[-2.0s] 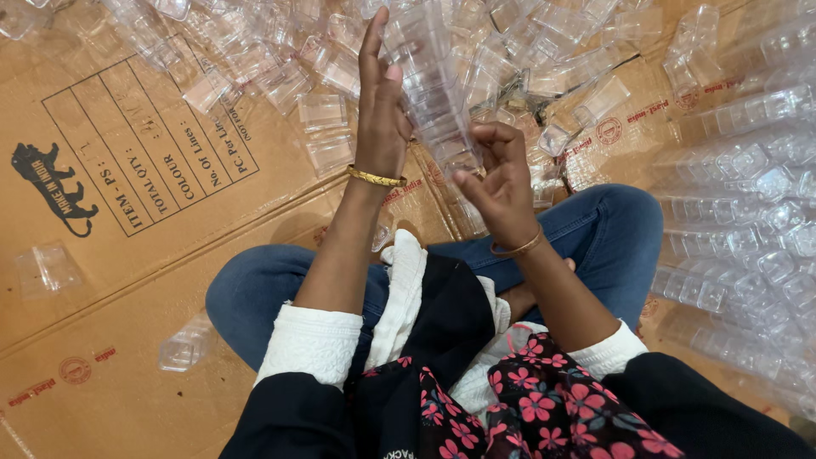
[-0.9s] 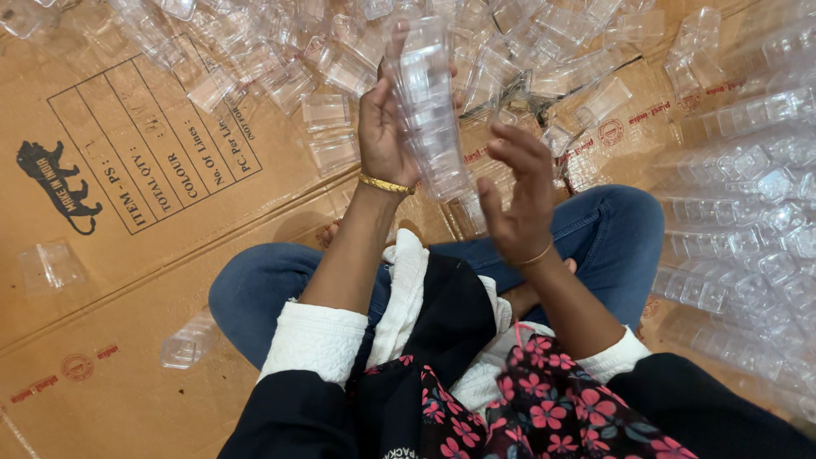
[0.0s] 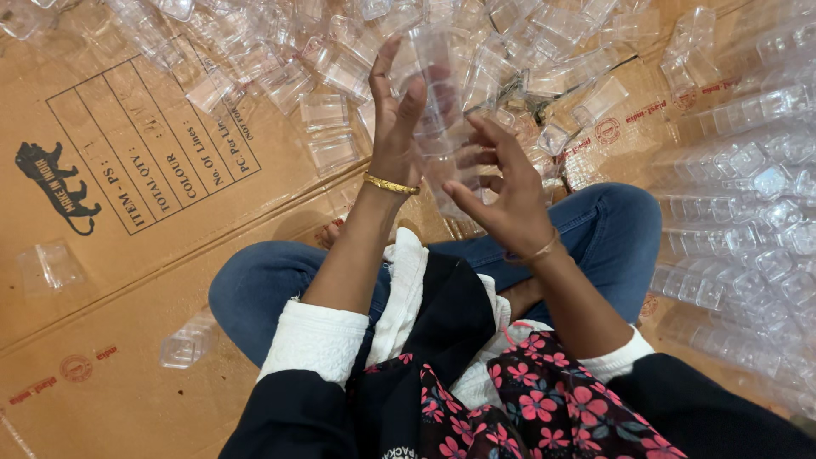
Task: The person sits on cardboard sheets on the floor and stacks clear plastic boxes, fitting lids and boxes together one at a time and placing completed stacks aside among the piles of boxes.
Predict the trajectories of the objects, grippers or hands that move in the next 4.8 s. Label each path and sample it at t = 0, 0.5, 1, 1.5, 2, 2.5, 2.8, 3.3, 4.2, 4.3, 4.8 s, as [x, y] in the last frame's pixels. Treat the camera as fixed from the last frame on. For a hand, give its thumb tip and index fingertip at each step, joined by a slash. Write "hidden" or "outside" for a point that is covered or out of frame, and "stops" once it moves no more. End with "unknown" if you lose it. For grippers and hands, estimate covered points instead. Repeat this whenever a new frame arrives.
stack of clear plastic boxes: [440, 115] [574, 50] [497, 122] [558, 91] [594, 103] [586, 110] [568, 107] [536, 100] [472, 121] [471, 120] [539, 132]
clear plastic box: hidden [469, 179] [460, 173] [451, 166] [368, 236] hidden hidden hidden hidden hidden hidden
clear plastic box: [334, 153] [334, 153] [334, 153] [334, 153] [334, 153] [334, 153] [336, 144] [411, 124] hidden hidden hidden
left hand: [417, 93]/[397, 43] [479, 144]/[504, 87] [466, 114]/[452, 66] [476, 173]/[440, 60] [378, 243]/[383, 195] [400, 235]/[386, 209] [348, 158]/[326, 124] [410, 140]/[394, 102] [414, 117]/[439, 104] [406, 111]/[440, 106] [442, 124]/[441, 102]
right hand: [451, 190]/[475, 121] [582, 81]/[630, 20] [502, 127]/[553, 62] [564, 104]/[614, 61] [603, 116]/[644, 85] [596, 121]/[636, 90] [578, 121]/[613, 88] [513, 132]/[587, 76] [524, 132]/[540, 97] [519, 127]/[534, 97] [527, 157]/[573, 53]

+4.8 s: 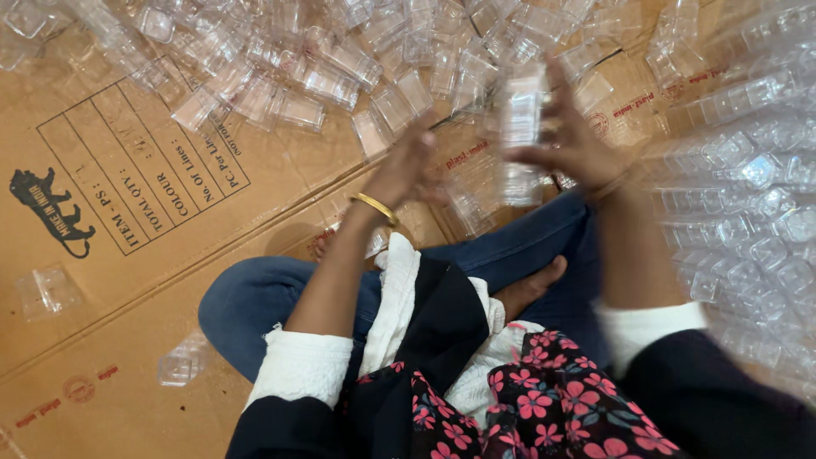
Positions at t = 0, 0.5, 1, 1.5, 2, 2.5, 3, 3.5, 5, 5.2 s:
stack of clear plastic boxes: hidden hidden hidden hidden hidden [464, 163] [471, 181] [479, 174] [415, 151] [408, 149]
left hand: [425, 130]/[425, 108] [381, 108]/[398, 102] [381, 110]/[388, 97] [388, 112]/[393, 99] [400, 117]/[400, 97] [454, 185]/[457, 124] [404, 167]/[405, 138] [395, 154]/[409, 117] [396, 134]/[427, 103] [396, 122]/[425, 98]
right hand: [512, 159]/[552, 52] [633, 165]/[622, 151] [550, 106]/[538, 71] [616, 36]/outside [522, 99]/[515, 83] [480, 157]/[465, 153] [477, 198]/[470, 172] [493, 184]/[459, 165] [529, 116]/[505, 124] [532, 118]/[503, 123]

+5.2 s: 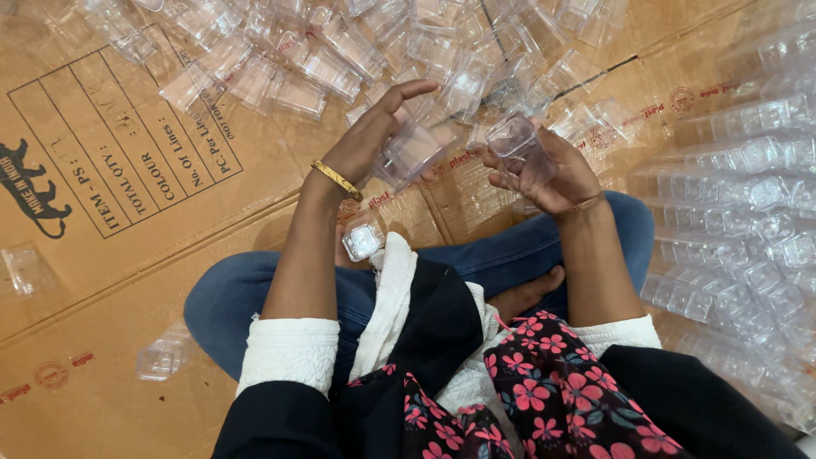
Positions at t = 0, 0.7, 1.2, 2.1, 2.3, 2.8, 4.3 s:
stack of clear plastic boxes: [413, 148] [435, 197] [431, 192] [387, 134] [339, 102] [362, 122] [308, 103]
clear plastic box: [516, 140] [497, 140] [512, 124] hidden hidden hidden hidden
left hand: [403, 119]/[435, 96] [461, 176]/[465, 152] [454, 154]/[459, 141] [390, 88]/[395, 70] [314, 51]/[323, 36] [348, 69]/[357, 62] [277, 42]/[298, 34]
right hand: [543, 123]/[512, 126] [489, 148]/[504, 119] [527, 134]/[543, 97] [483, 169]/[477, 138] [389, 263]/[393, 230] [481, 148]/[503, 137] [437, 225]/[438, 194]

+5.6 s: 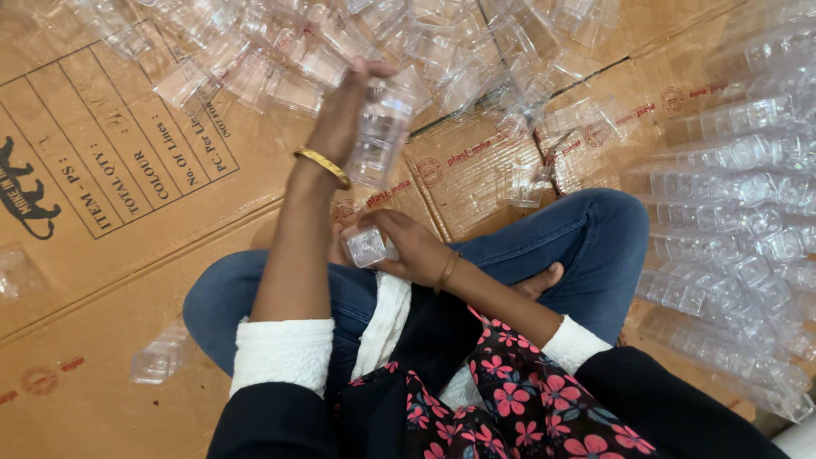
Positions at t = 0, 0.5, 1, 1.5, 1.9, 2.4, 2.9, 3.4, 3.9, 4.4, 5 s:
stack of clear plastic boxes: [380, 134] [399, 165] [401, 146] [343, 192] [366, 175] [377, 176] [408, 177] [393, 109] [399, 83] [408, 73] [388, 71]
clear plastic box: hidden hidden [470, 89] [471, 114] [479, 127] [473, 127] [451, 141] hidden hidden hidden hidden
left hand: [353, 60]/[388, 72] [411, 94]/[418, 103] [420, 107]/[417, 76] [374, 151]/[349, 150] [396, 131]/[404, 117] [413, 135]/[430, 111] [439, 132]/[447, 90] [367, 57]/[375, 9] [353, 50]/[351, 6] [397, 70]/[340, 2] [344, 59]/[324, 8]
right hand: [371, 267]/[359, 225] [512, 153]/[515, 143] [476, 88]/[474, 81] [488, 123]/[482, 118] [481, 128]/[471, 123] [490, 121]/[482, 118] [464, 125]/[455, 129] [399, 191]/[392, 136] [398, 176]/[420, 133] [408, 161]/[453, 112] [400, 169]/[433, 117]

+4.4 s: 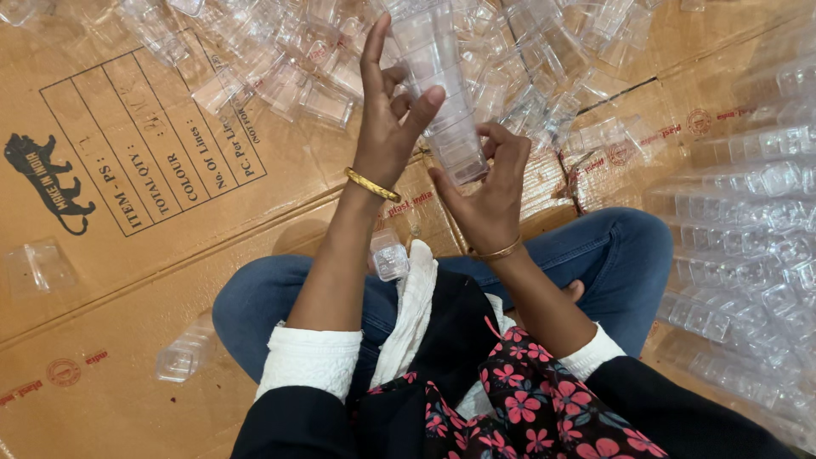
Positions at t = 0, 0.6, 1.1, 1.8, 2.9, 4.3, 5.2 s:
stack of clear plastic boxes: [440, 89] [421, 87] [413, 106] hidden hidden hidden hidden
stack of clear plastic boxes: hidden hidden hidden hidden [543, 103] [528, 148] [532, 146]
left hand: [432, 87]/[379, 20] [379, 75]/[362, 24] [347, 70]/[381, 37] [377, 87]/[376, 73] [418, 114]/[417, 85] [469, 150]/[487, 124] [445, 118]/[469, 130]
right hand: [433, 174]/[482, 129] [427, 182]/[464, 134] [433, 186]/[473, 125] [646, 190]/[620, 177] [560, 119]/[561, 111] [546, 148]/[535, 137] [551, 145]/[540, 133]

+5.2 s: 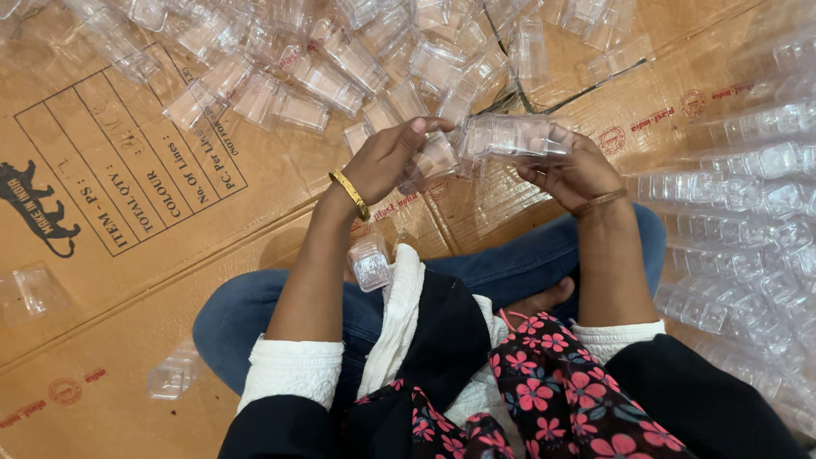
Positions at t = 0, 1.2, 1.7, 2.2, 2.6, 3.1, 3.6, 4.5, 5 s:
stack of clear plastic boxes: [516, 140] [509, 145] [510, 156] [547, 143] [560, 146] [545, 147] [568, 144] [555, 134] [455, 203]
stack of clear plastic boxes: [371, 265] [371, 265] [371, 265] [368, 262] [366, 260] [364, 257] [230, 251] [143, 391] [140, 402]
clear plastic box: [433, 159] [433, 173] [440, 186] hidden hidden hidden hidden hidden hidden
left hand: [418, 121]/[447, 129] [429, 153]/[438, 142] [442, 167]/[455, 146] [395, 264]/[384, 251] [401, 255]/[398, 248] [395, 255]/[397, 234] [218, 241]/[244, 193] [209, 365]/[205, 311] [456, 239]/[467, 179]
right hand: [536, 139]/[524, 126] [527, 144]/[516, 132] [529, 153]/[515, 139] [565, 141]/[558, 130] [578, 145]/[571, 132] [562, 145]/[553, 136] [576, 150]/[553, 148] [559, 143]/[550, 145] [461, 189]/[453, 191]

